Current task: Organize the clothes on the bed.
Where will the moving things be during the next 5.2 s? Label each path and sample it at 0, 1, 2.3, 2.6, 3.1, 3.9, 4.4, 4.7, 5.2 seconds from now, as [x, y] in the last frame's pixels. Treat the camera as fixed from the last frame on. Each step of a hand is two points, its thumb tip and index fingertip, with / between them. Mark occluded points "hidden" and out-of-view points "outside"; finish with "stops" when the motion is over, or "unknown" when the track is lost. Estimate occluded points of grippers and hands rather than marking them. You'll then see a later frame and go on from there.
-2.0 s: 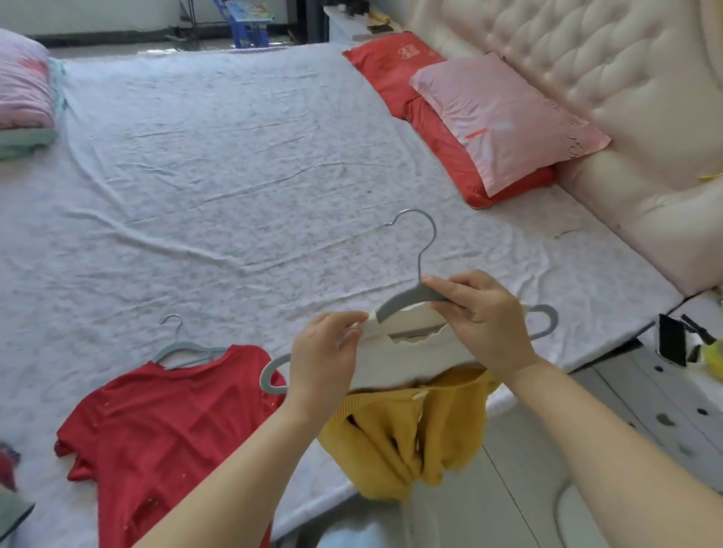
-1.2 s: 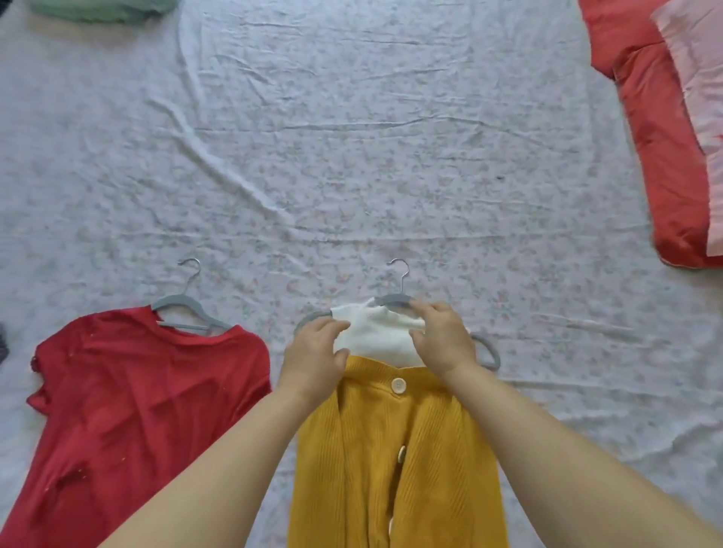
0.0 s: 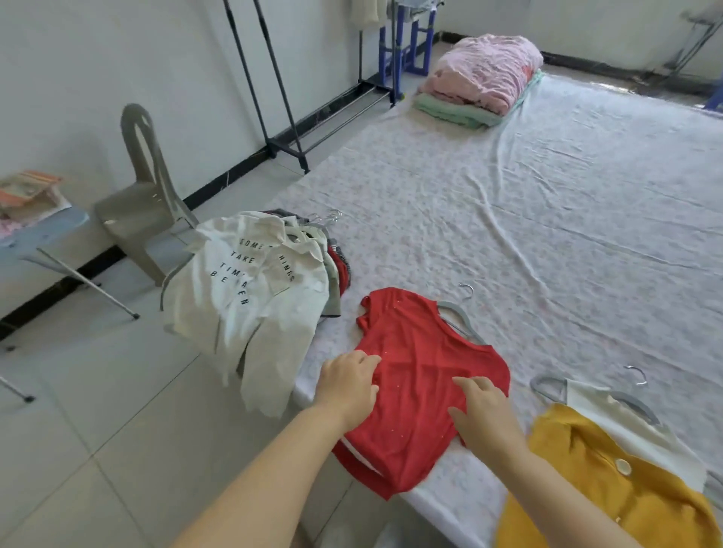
white shirt with black lettering on hanger: [251, 294] [251, 294] [235, 258] [221, 249] [140, 379] outside outside outside outside
left hand: [379, 378]/[380, 348] [206, 234]/[216, 223] [243, 192]/[256, 178] [218, 178]/[228, 174] [126, 309]/[130, 294] outside unknown
right hand: [449, 404]/[453, 371] [265, 253]/[271, 244] [260, 203]/[255, 172] [247, 201]/[246, 186] [99, 365]/[114, 353] unknown

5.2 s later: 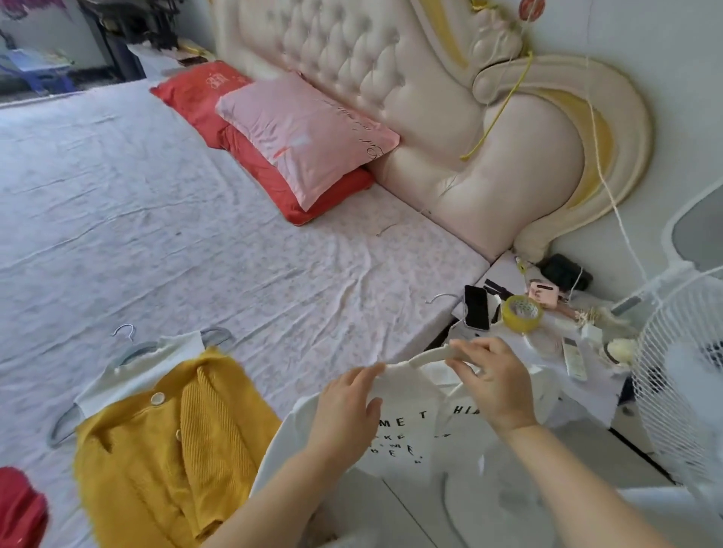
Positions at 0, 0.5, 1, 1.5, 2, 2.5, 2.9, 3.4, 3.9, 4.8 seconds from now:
white shirt with black lettering on hanger: [418, 435] [364, 326] [339, 294] [315, 294] [318, 307] [320, 324] [323, 330] [325, 330] [331, 330] [331, 330]
left hand: [376, 391]/[382, 355] [318, 300]/[314, 276] [281, 271]/[273, 258] [251, 271]/[240, 260] [257, 313]/[245, 301] [243, 408]/[222, 390] [268, 414]/[256, 389] [311, 390]/[297, 375] outside/[67, 539] unknown
right hand: [449, 364]/[448, 345] [365, 268]/[362, 256] [312, 244]/[306, 238] [278, 242]/[272, 239] [293, 293]/[286, 285] [288, 351]/[282, 341] [310, 379]/[305, 369] [326, 356]/[322, 345] [232, 441]/[222, 419] outside

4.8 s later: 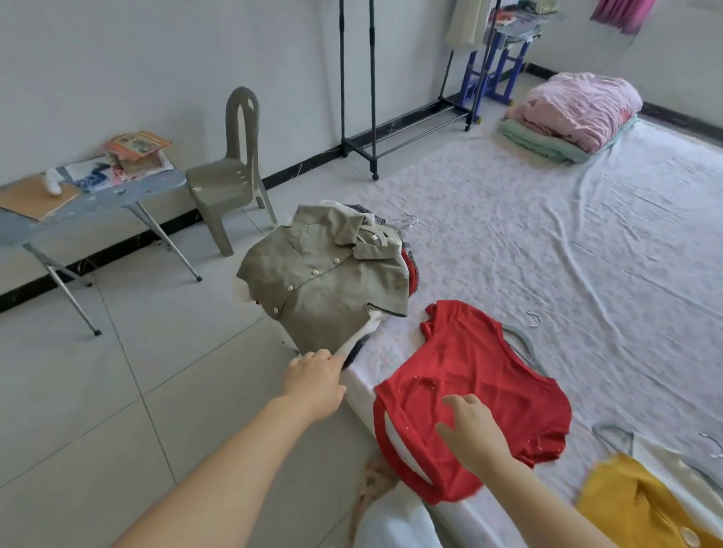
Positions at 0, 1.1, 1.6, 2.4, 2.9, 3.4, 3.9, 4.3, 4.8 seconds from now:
gray-green buttoned shirt on hanger: [322, 275] [322, 275] [326, 290] [321, 270] [341, 339] [392, 420] [439, 398] [450, 397] [442, 411]
left hand: [346, 378]/[341, 352] [329, 207]/[335, 203] [352, 223]/[359, 216] [353, 207]/[366, 201] [355, 274]/[371, 266] [405, 331]/[426, 325] [483, 299]/[496, 295] [491, 298]/[501, 293] [477, 320]/[483, 309]
right hand: [438, 421]/[442, 395] [365, 235]/[374, 234] [377, 238]/[385, 238] [375, 227]/[383, 218] [383, 318]/[394, 300] [454, 405]/[466, 385] [539, 343]/[543, 331] [539, 329]/[538, 321] [510, 347]/[517, 341]

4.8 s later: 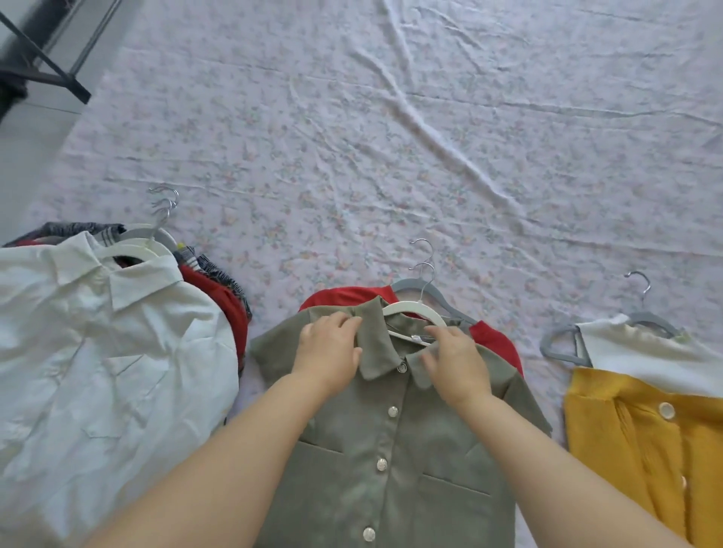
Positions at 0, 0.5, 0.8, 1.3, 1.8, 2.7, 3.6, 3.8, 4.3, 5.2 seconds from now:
gray-green buttoned shirt on hanger: [384, 458] [417, 382] stops
plain white collared shirt on hanger: [90, 390] [90, 390] [90, 390] [90, 390] [90, 390] outside outside hidden hidden outside
left hand: [359, 341]/[358, 309] [271, 372]/[269, 339] [88, 418]/[91, 362] outside outside outside unknown
right hand: [424, 350]/[426, 326] [377, 394]/[386, 346] [278, 411]/[279, 354] [50, 340]/[81, 295] [97, 264]/[117, 247] [2, 292]/outside unknown

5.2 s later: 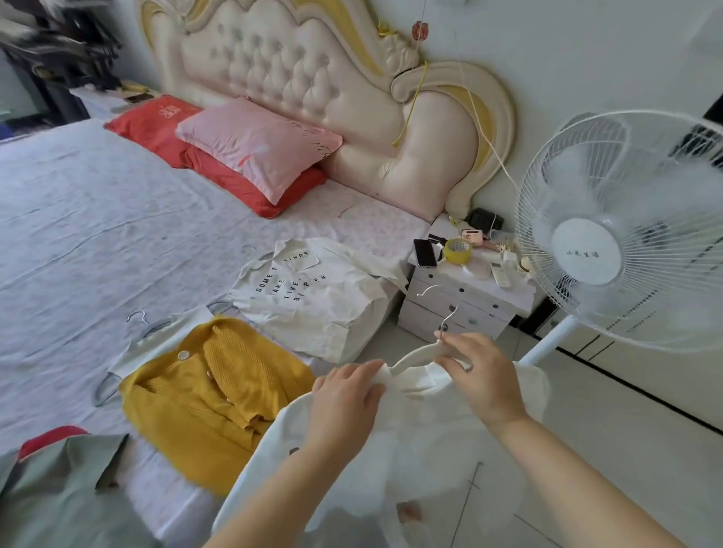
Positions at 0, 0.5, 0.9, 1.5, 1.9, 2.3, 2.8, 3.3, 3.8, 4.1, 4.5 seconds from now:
plain white collared shirt on hanger: [395, 452] [384, 321] [355, 280] [326, 266] [316, 285] [322, 294] stops
left hand: [377, 378]/[379, 351] [377, 270]/[374, 255] [336, 226]/[332, 215] [274, 221]/[268, 217] [258, 251]/[249, 245] [267, 259]/[256, 256] [243, 281]/[222, 281] [175, 486]/[135, 506] outside outside unknown
right hand: [435, 358]/[434, 333] [412, 253]/[408, 236] [363, 208]/[357, 197] [294, 204]/[290, 200] [273, 229]/[270, 227] [287, 248]/[282, 247] [262, 261]/[248, 259] [207, 400]/[177, 404] outside outside outside

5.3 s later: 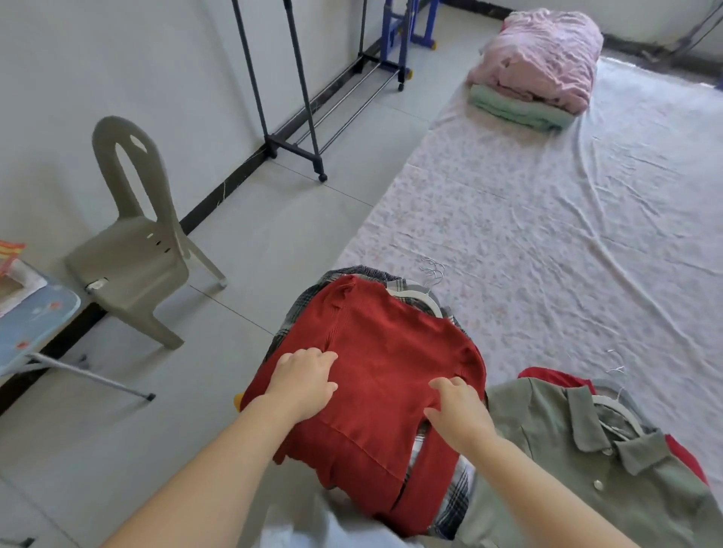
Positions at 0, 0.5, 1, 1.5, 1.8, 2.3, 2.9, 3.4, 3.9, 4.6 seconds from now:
dark red ribbed sweater on hanger: [373, 390] [373, 390] [378, 386] [372, 383] [376, 397] [440, 546] outside outside outside outside
left hand: [338, 375]/[335, 344] [378, 315]/[382, 299] [380, 309]/[388, 293] [394, 299]/[403, 280] [394, 310]/[408, 300] [472, 469]/[503, 480] outside outside outside outside
right hand: [425, 403]/[428, 376] [424, 333]/[433, 319] [428, 308]/[437, 304] [426, 321]/[431, 314] [446, 342]/[462, 320] outside unknown

